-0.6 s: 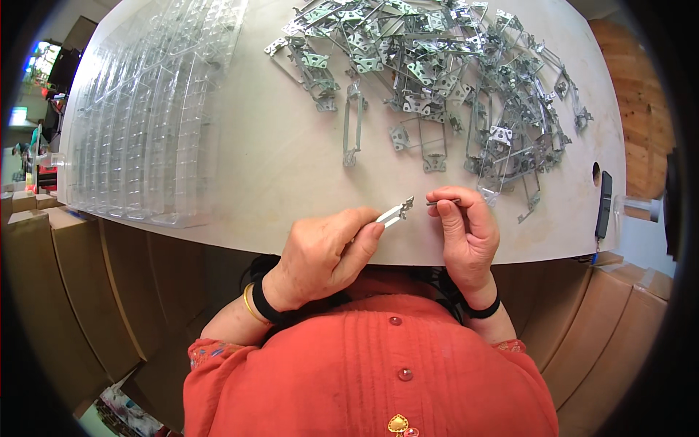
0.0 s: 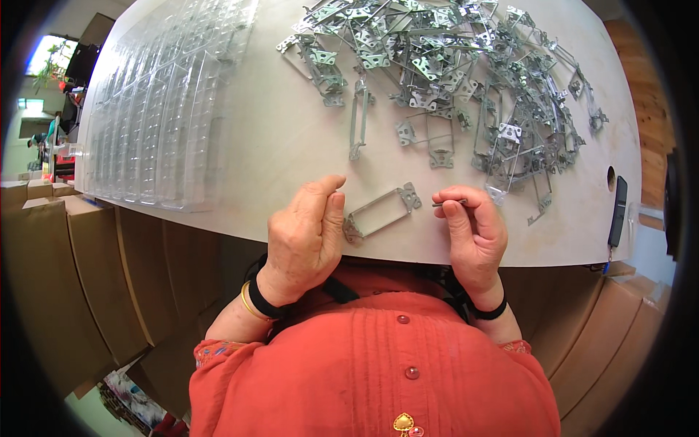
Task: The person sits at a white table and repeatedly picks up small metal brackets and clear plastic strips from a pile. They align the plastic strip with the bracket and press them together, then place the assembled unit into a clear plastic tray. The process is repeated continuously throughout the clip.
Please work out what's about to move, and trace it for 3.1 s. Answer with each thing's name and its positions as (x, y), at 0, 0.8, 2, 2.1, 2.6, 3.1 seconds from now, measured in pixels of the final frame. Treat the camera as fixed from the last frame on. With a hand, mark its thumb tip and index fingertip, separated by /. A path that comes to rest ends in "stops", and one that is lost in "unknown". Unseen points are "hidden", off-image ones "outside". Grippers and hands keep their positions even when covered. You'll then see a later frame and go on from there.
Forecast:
rectangular metal bracket: (381, 213) (358, 220) (91, 82) (99, 79) (122, 74) (124, 71)
left hand: (342, 196)/(340, 180) (339, 247)/(335, 238) (94, 97)/(98, 94) (100, 93)/(104, 89) (119, 87)/(123, 83) (121, 85)/(126, 89)
right hand: (445, 204)/(444, 194) (450, 195)/(446, 190) (449, 164)/(447, 169) stops

